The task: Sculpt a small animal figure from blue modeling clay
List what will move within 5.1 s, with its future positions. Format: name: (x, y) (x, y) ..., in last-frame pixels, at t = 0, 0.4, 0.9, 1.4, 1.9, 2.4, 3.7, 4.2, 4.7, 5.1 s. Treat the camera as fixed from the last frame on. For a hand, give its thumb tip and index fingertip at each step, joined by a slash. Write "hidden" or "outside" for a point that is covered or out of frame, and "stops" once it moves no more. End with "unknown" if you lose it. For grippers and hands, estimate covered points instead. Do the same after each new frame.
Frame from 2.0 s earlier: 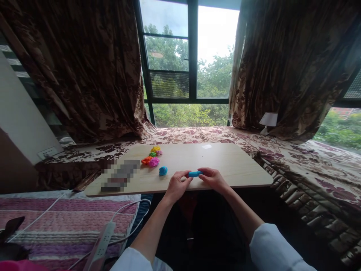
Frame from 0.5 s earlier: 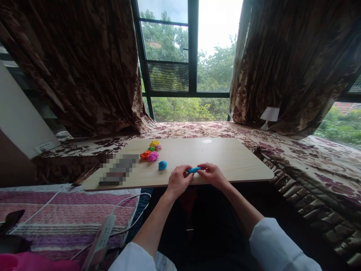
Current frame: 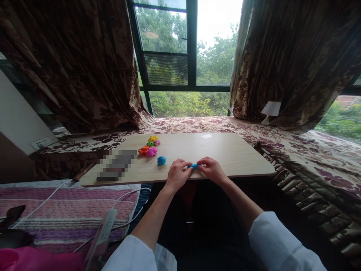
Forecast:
left hand: (192, 168)/(193, 165) (192, 169)/(192, 165) (181, 176)/(184, 171) (175, 181)/(181, 173) (174, 183)/(181, 173) (176, 182)/(181, 173) (197, 165)/(200, 162) stops
right hand: (199, 166)/(196, 164) (199, 157)/(198, 155) (189, 158)/(189, 154) (187, 157)/(190, 151) (187, 156)/(191, 150) (187, 156)/(191, 150) (197, 144)/(198, 140) unknown

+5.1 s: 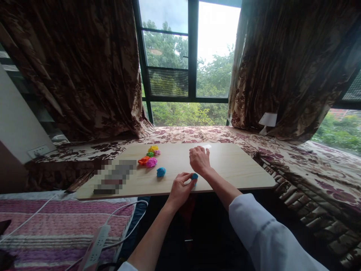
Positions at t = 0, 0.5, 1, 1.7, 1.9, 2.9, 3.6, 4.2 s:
blue modeling clay roll: (194, 177) (195, 175) (184, 172) (190, 181) (191, 187) (196, 189) (199, 189) (201, 195)
left hand: (196, 178)/(199, 174) (197, 179)/(199, 176) (184, 173)/(186, 170) (187, 188)/(186, 175) (188, 196)/(189, 182) (187, 195)/(189, 183) (188, 199)/(189, 184) (193, 204)/(193, 187)
right hand: (191, 152)/(189, 151) (192, 152)/(189, 149) (196, 164)/(193, 160) (195, 187)/(191, 178) (198, 194)/(193, 180) (202, 195)/(197, 184) (205, 196)/(201, 182) (205, 204)/(200, 189)

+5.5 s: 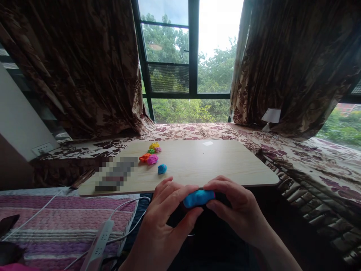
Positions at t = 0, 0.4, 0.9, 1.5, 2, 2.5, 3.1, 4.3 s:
blue modeling clay roll: (199, 198) (202, 200) (204, 199) (204, 197) (203, 198) (199, 173) (202, 175) (198, 176)
left hand: (194, 208)/(197, 191) (194, 208)/(201, 195) (194, 209)/(199, 196) (195, 206)/(197, 191) (194, 207)/(196, 192) (199, 176)/(201, 171) (201, 177)/(201, 172) (186, 201)/(188, 179)
right hand: (211, 206)/(206, 192) (210, 206)/(207, 192) (208, 203)/(203, 196) (210, 206)/(205, 195) (214, 204)/(206, 189) (208, 178)/(205, 173) (213, 176)/(200, 170) (196, 185)/(197, 172)

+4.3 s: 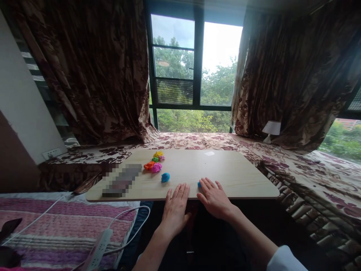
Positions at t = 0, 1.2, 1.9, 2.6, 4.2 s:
blue modeling clay roll: (200, 185) (200, 185) (200, 188) (206, 183) (208, 183)
left hand: (188, 210)/(191, 188) (189, 210)/(192, 188) (190, 210)/(192, 188) (205, 181)/(207, 178) (211, 185)/(212, 184)
right hand: (198, 194)/(199, 181) (198, 193)/(198, 180) (204, 197)/(198, 184) (210, 184)/(205, 176) (201, 164)/(203, 160)

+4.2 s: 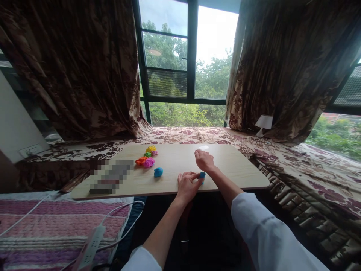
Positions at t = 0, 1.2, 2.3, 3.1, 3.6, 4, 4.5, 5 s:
blue modeling clay roll: (201, 176) (198, 175) (198, 181) (196, 181) (199, 187) (197, 185) (197, 181) (202, 177)
left hand: (204, 178)/(205, 177) (200, 176)/(201, 173) (191, 184)/(195, 181) (196, 184)/(199, 175) (195, 186)/(201, 183) (196, 187)/(198, 181) (194, 183)/(196, 179) (200, 179)/(199, 176)
right hand: (195, 158)/(197, 153) (199, 152)/(199, 150) (202, 186)/(198, 174) (202, 185)/(199, 175) (203, 191)/(198, 180) (202, 189)/(197, 180) (202, 185)/(198, 178) (204, 163)/(200, 158)

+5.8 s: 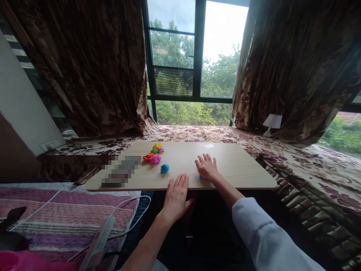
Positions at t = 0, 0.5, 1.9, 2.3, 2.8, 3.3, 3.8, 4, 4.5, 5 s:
left hand: (191, 197)/(190, 176) (190, 197)/(191, 176) (190, 198)/(189, 177) (190, 199)/(188, 177) (191, 199)/(190, 177) (191, 199)/(190, 177) (192, 199)/(191, 177) (191, 198)/(190, 178) (191, 198)/(191, 177) (201, 173)/(201, 165)
right hand: (196, 165)/(198, 158) (196, 164)/(198, 157) (192, 174)/(192, 167) (192, 172)/(193, 166) (193, 170)/(194, 165) (195, 166)/(196, 161) (195, 166)/(196, 162) (192, 176)/(191, 169) (192, 174)/(191, 168) (203, 162)/(203, 159)

